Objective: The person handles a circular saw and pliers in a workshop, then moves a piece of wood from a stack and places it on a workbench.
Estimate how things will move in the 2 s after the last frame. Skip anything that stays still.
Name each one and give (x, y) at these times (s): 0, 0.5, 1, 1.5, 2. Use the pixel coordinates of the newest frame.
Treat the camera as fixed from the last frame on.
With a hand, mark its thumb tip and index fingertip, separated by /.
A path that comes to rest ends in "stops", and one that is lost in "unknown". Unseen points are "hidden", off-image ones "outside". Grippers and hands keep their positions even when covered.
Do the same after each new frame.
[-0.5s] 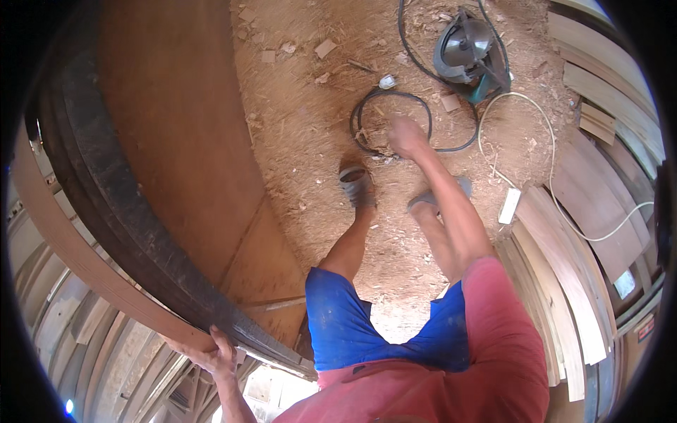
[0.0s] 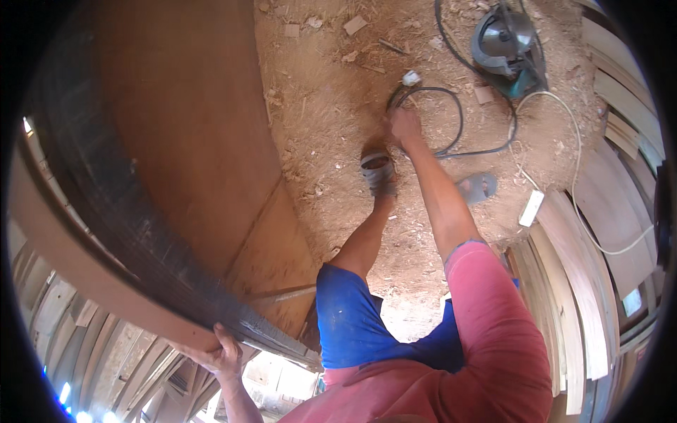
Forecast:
black power cord with white plug: (460, 127) (462, 279) outside outside outside
left hand: (215, 326)/(165, 330) (225, 302)/(165, 303) outside/(284, 402) outside outside
right hand: (384, 115)/(391, 118) (364, 302)/(373, 280) outside (455, 415)/(465, 322) outside

